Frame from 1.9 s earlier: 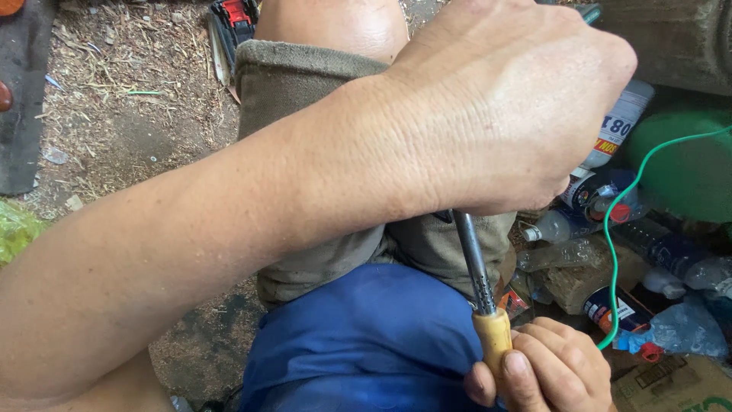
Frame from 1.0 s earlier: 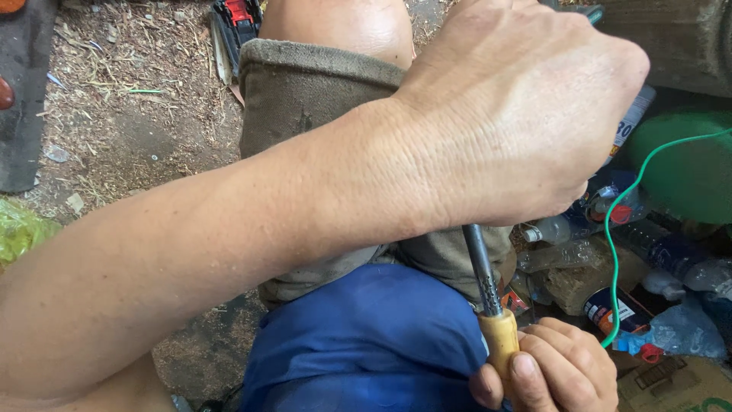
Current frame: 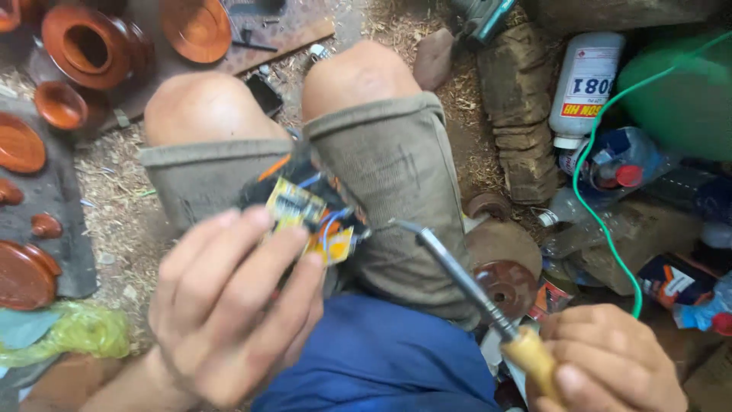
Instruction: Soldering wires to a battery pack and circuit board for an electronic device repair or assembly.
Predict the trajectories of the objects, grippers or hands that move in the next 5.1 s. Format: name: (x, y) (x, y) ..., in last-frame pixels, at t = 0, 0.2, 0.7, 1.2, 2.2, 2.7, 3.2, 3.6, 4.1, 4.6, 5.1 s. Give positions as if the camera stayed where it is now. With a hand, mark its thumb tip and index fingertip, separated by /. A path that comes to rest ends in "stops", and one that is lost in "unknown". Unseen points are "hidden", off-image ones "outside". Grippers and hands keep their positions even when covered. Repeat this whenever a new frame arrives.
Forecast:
soldering iron with wooden handle: (511, 335) (494, 343) (511, 368) (474, 354) (502, 321) (474, 295) (473, 294) (468, 295) (470, 293) (510, 319) (615, 174)
black and orange battery pack with wired circuit boards: (307, 204) (313, 209) (314, 242) (308, 295) (297, 173) (294, 160) (292, 158) (289, 160) (294, 161) (299, 160) (301, 159)
left hand: (313, 275)/(315, 258) (317, 277)/(322, 272) (325, 296)/(325, 295) (327, 317)/(314, 300) (313, 268)/(323, 258) (311, 258)/(323, 238) (314, 258)/(320, 237) (313, 258)/(318, 237) (313, 266)/(321, 241) (318, 255)/(313, 250) (313, 269)/(319, 262)
right hand: (539, 375)/(578, 367) (528, 375)/(541, 360) (535, 391)/(553, 377) (503, 394)/(527, 382) (531, 378)/(565, 359) (497, 351)/(526, 330) (491, 353)/(523, 332) (479, 346)/(511, 333) (480, 347)/(514, 330) (527, 372)/(556, 350) (670, 299)/(625, 238)

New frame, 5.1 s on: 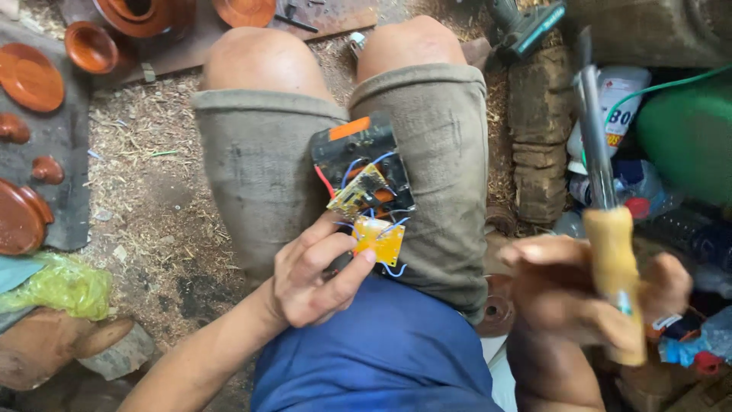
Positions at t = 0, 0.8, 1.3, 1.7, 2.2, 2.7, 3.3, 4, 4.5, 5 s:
soldering iron with wooden handle: (606, 206) (440, 125) (504, 93) (502, 97) (506, 87) (506, 132) (469, 148) (483, 139) (479, 147) (478, 159)
black and orange battery pack with wired circuit boards: (361, 174) (365, 204) (394, 194) (396, 196) (392, 180) (383, 181) (381, 177) (375, 179) (376, 185) (374, 187)
left hand: (359, 263)/(370, 254) (357, 275)/(333, 270) (376, 242)/(381, 195) (381, 218)/(370, 174) (368, 166)/(374, 149) (371, 167)/(379, 142) (364, 170)/(375, 142) (353, 194)/(344, 185) (355, 188)/(357, 175) (322, 222)/(313, 218)
right hand: (648, 307)/(614, 258) (393, 214)/(431, 192) (428, 184)/(499, 153) (424, 185)/(493, 163) (424, 169)/(497, 158) (357, 217)/(454, 201) (387, 196)/(447, 209) (401, 191)/(475, 202) (401, 198)/(477, 208) (405, 208)/(471, 221)

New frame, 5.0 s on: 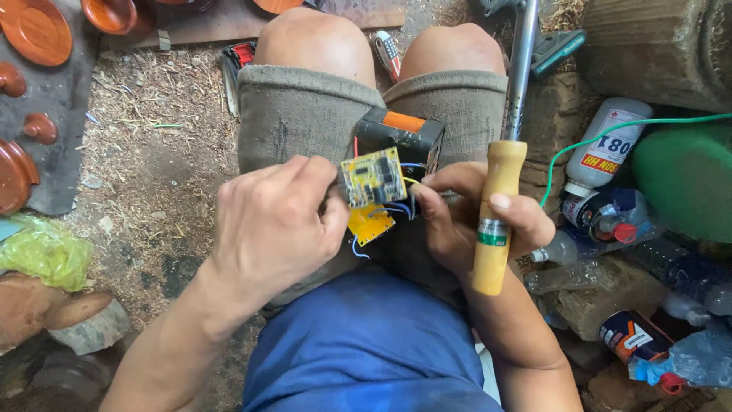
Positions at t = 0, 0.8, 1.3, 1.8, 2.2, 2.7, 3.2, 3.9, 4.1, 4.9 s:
soldering iron with wooden handle: (510, 137) (505, 154) (497, 182) (605, 236) (604, 315) (541, 264) (536, 264) (529, 272) (531, 276) (613, 291)
black and orange battery pack with wired circuit boards: (395, 158) (402, 151) (405, 151) (407, 151) (410, 141) (407, 136) (405, 137) (407, 135) (408, 131) (415, 127)
left hand: (333, 190)/(325, 183) (387, 216)/(402, 152) (403, 216)/(412, 189) (394, 209)/(405, 189) (399, 198)/(406, 177) (396, 194)/(398, 175) (391, 190)/(394, 173) (390, 186)/(390, 173) (390, 184)/(389, 172) (395, 177)/(384, 165)
right hand: (421, 186)/(499, 200) (428, 196)/(497, 210) (425, 210)/(477, 229) (579, 309)/(575, 266) (679, 376)/(653, 318) (602, 295)/(595, 259) (595, 299)/(592, 263) (581, 307)/(586, 278) (582, 314)/(588, 285) (679, 329)/(641, 300)

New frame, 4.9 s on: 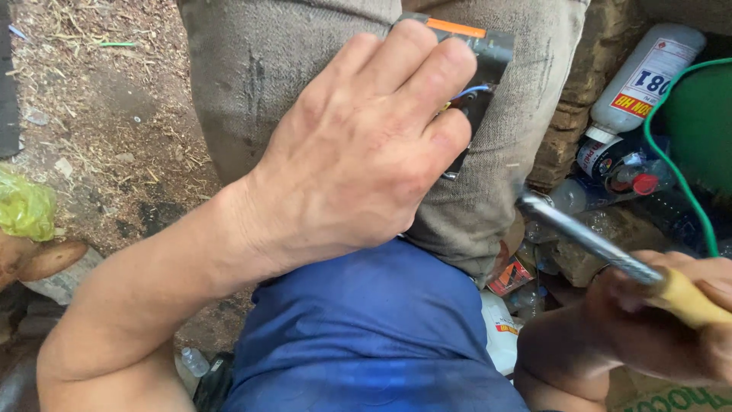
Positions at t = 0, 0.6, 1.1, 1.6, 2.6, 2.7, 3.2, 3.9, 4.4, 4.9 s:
soldering iron with wooden handle: (659, 282) (599, 292) (564, 282) (562, 284) (569, 293) (569, 292) (572, 296) stops
right hand: outside/(689, 293) (639, 352)/(642, 331) (552, 336)/(596, 325) (552, 336)/(591, 324) (582, 348)/(585, 342) (582, 351)/(582, 344) (582, 351)/(596, 340) (582, 345)/(611, 318) (575, 351)/(598, 334) (578, 345)/(611, 322)

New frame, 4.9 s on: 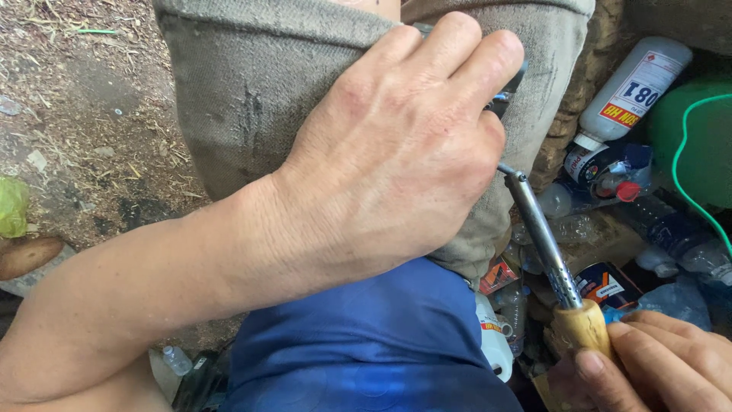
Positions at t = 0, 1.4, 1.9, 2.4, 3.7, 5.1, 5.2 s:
soldering iron with wooden handle: (572, 306) hidden hidden hidden (699, 38) (684, 106) (678, 111)
black and orange battery pack with wired circuit boards: (503, 94) (504, 91) (507, 90) (509, 96) (510, 101) (492, 166) (489, 159)
left hand: (478, 161)/(453, 142) (473, 154)/(448, 140) (476, 155)/(449, 144) (480, 163)/(451, 145) (481, 162)/(453, 150) (455, 256)/(409, 139) (452, 259)/(410, 136)

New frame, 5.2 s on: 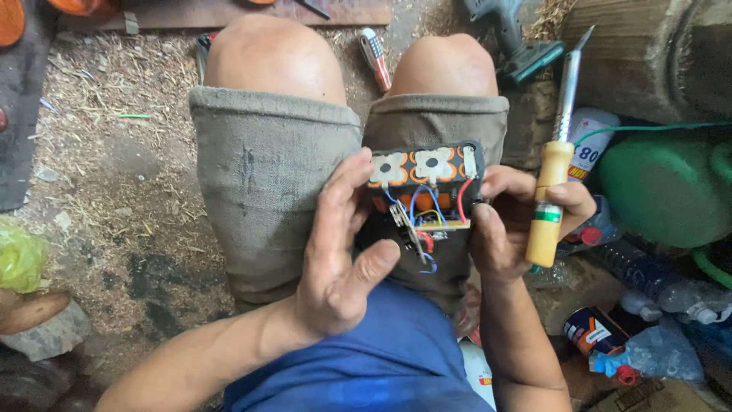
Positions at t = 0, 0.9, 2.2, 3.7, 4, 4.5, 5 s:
soldering iron with wooden handle: (559, 142) (591, 177) (577, 169) (588, 169) (592, 173) (609, 241) (622, 295)
black and orange battery pack with wired circuit boards: (424, 183) (482, 214) (480, 211) (495, 199) (501, 204) (506, 206) (498, 211)
left hand: (390, 252)/(360, 168) (430, 235)/(447, 178) (480, 242)/(469, 220) (479, 218)/(489, 206) (478, 217)/(480, 211) (478, 211)/(472, 208) (473, 222)/(462, 214)
right hand: (480, 205)/(546, 197) (540, 248)/(593, 228) (515, 236)/(573, 221) (505, 232)/(583, 221) (522, 239)/(593, 227) unknown

